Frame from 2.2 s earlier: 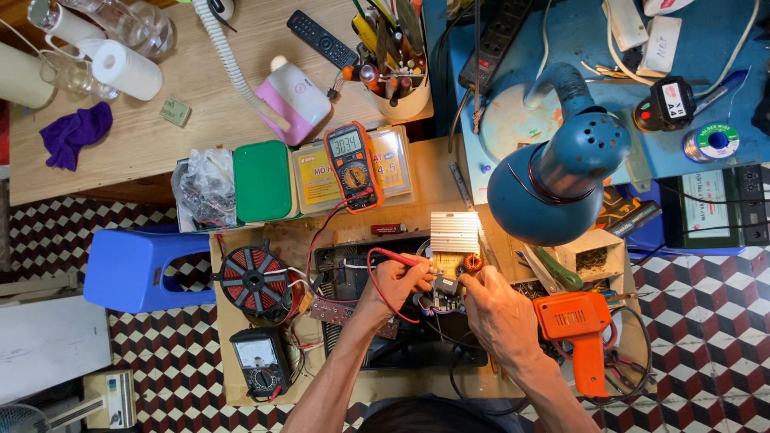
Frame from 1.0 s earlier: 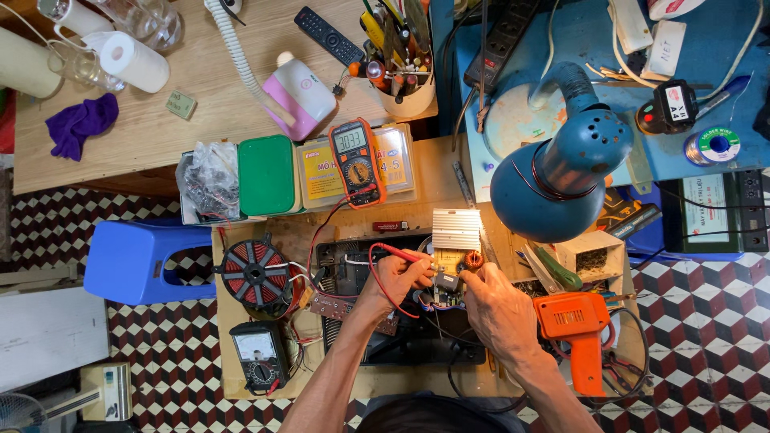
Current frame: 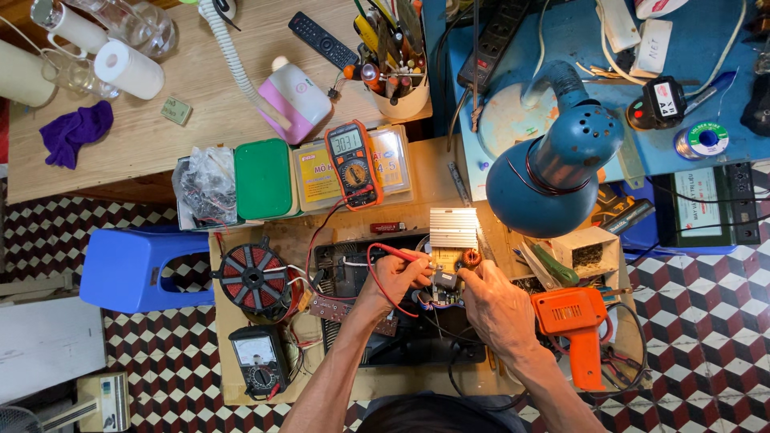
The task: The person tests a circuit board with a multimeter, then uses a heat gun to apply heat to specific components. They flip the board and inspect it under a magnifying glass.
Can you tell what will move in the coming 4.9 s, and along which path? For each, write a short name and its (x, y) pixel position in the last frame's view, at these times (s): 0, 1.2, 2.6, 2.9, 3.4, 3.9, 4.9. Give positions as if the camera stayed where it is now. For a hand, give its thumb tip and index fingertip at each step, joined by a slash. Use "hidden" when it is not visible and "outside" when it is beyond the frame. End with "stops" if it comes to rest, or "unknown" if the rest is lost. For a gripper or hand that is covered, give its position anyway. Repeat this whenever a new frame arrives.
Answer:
red multimeter probe: (404, 254) (404, 254) (404, 251) (404, 249) (405, 249) (407, 253) (395, 368)
black multimeter probe: (458, 275) (458, 278) (449, 287) (451, 288) (450, 288) (449, 295) (440, 364)
left hand: (423, 261)/(428, 259) (421, 259)/(427, 257) (421, 262)/(427, 260) (422, 260)/(428, 259) (423, 260)/(429, 261) (422, 266)/(429, 263) (386, 362)/(391, 345)
right hand: (467, 287)/(464, 272) (464, 283)/(462, 269) (457, 292)/(451, 279) (457, 291)/(453, 278) (458, 292)/(454, 278) (453, 296)/(449, 284) (444, 378)/(446, 367)

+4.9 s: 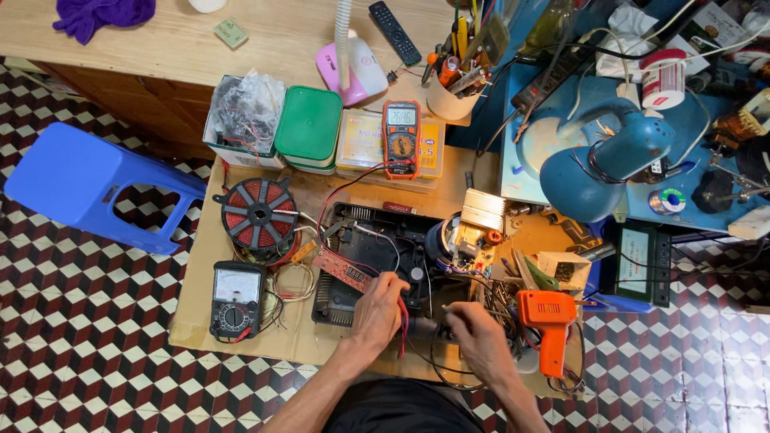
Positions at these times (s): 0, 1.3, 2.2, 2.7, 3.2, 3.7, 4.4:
circuit board with silver heatsink: (475, 233) (480, 228) (560, 255) (540, 248) stops
left hand: (393, 303)/(404, 287) (476, 252)/(479, 227) (559, 238)/(557, 233) (536, 225)/(535, 229) (531, 223)/(531, 226) (535, 220)/(536, 218) (541, 225)/(536, 220)
right hand: (451, 320)/(450, 314) (501, 239)/(504, 222) (587, 248)/(573, 252) (570, 237)/(567, 235) (571, 225)/(563, 224) (567, 222)/(558, 221) (563, 226)/(554, 230)

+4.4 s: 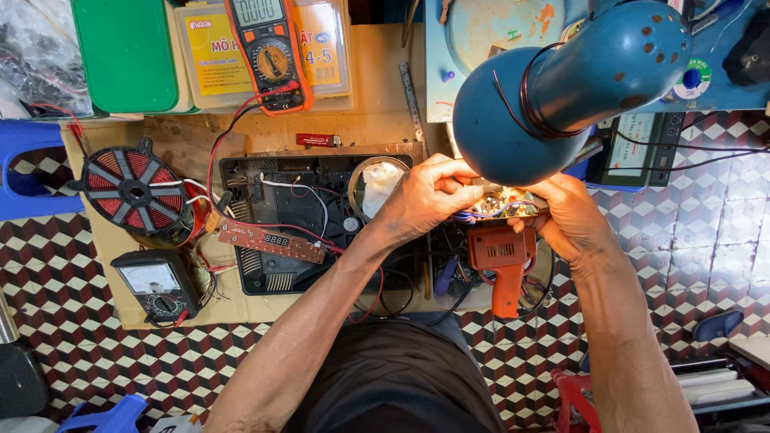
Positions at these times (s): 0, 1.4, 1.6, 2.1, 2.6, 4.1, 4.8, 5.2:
circuit board with silver heatsink: (498, 201) (491, 200) (488, 199) (486, 198) (483, 200) (481, 204) stops
left hand: (483, 194)/(483, 176) (466, 184)/(478, 177) (464, 183)/(474, 178) (462, 181)/(470, 178) (461, 183)/(468, 179) (462, 185)/(464, 181) (466, 190)/(469, 184) (470, 192)/(474, 180)
right hand: (523, 176)/(512, 179) (527, 175)/(514, 179) (525, 174)/(512, 180) (521, 174)/(510, 178) (515, 184)/(503, 187) (510, 192)/(497, 195) stops

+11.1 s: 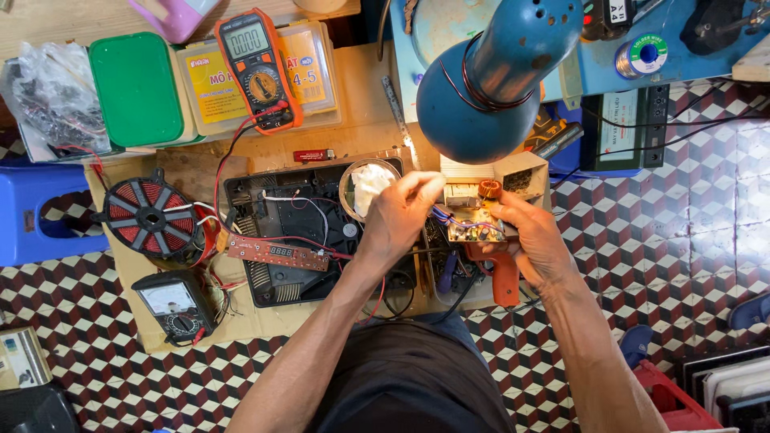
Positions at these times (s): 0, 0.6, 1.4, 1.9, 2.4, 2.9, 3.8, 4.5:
circuit board with silver heatsink: (473, 204) (458, 208) (455, 208) (444, 207) (440, 203) (440, 204) (418, 208) (338, 226)
left hand: (434, 186)/(435, 183) (444, 236)/(436, 207) (437, 207)/(420, 188) (439, 215)/(449, 203) (435, 218)/(443, 201) (433, 218)/(441, 202) (413, 214)/(426, 203) (326, 223)/(347, 213)
right hand: (495, 203)/(478, 191) (474, 221)/(473, 185) (479, 225)/(477, 186) (471, 218)/(468, 184) (468, 218)/(465, 185) (468, 222)/(468, 186) (452, 235)/(446, 200) (504, 225)/(484, 220)

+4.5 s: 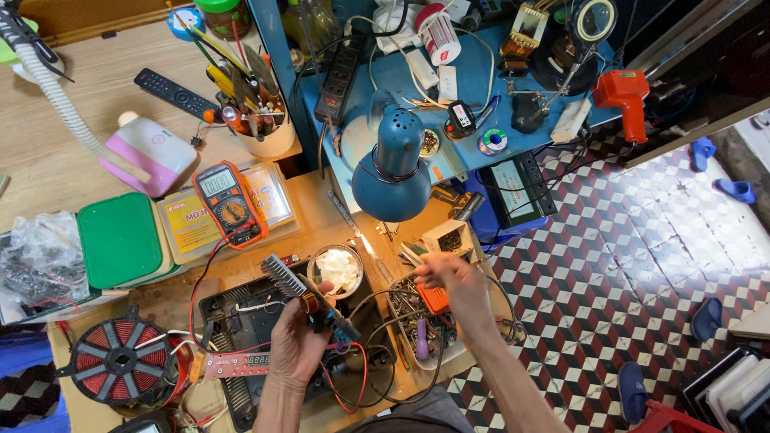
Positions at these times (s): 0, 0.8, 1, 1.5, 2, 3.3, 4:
circuit board with silver heatsink: (308, 297) (321, 272) (309, 286) (313, 284) (332, 277) (385, 262) (385, 264)
small metal blade: hidden hidden (446, 187) (395, 256) (397, 256) (406, 254) (387, 262)
left hand: (297, 295)/(315, 286) (306, 263)/(330, 248) (295, 277)/(326, 256) (297, 279)/(325, 263) (314, 269)/(343, 263) (361, 259)/(379, 255) (370, 271)/(383, 252)
right hand: (434, 259)/(422, 263) (440, 173)/(443, 180) (447, 187)/(446, 191) (406, 264)/(402, 254) (407, 264)/(410, 251) (420, 251)/(417, 247) (393, 250)/(388, 250)

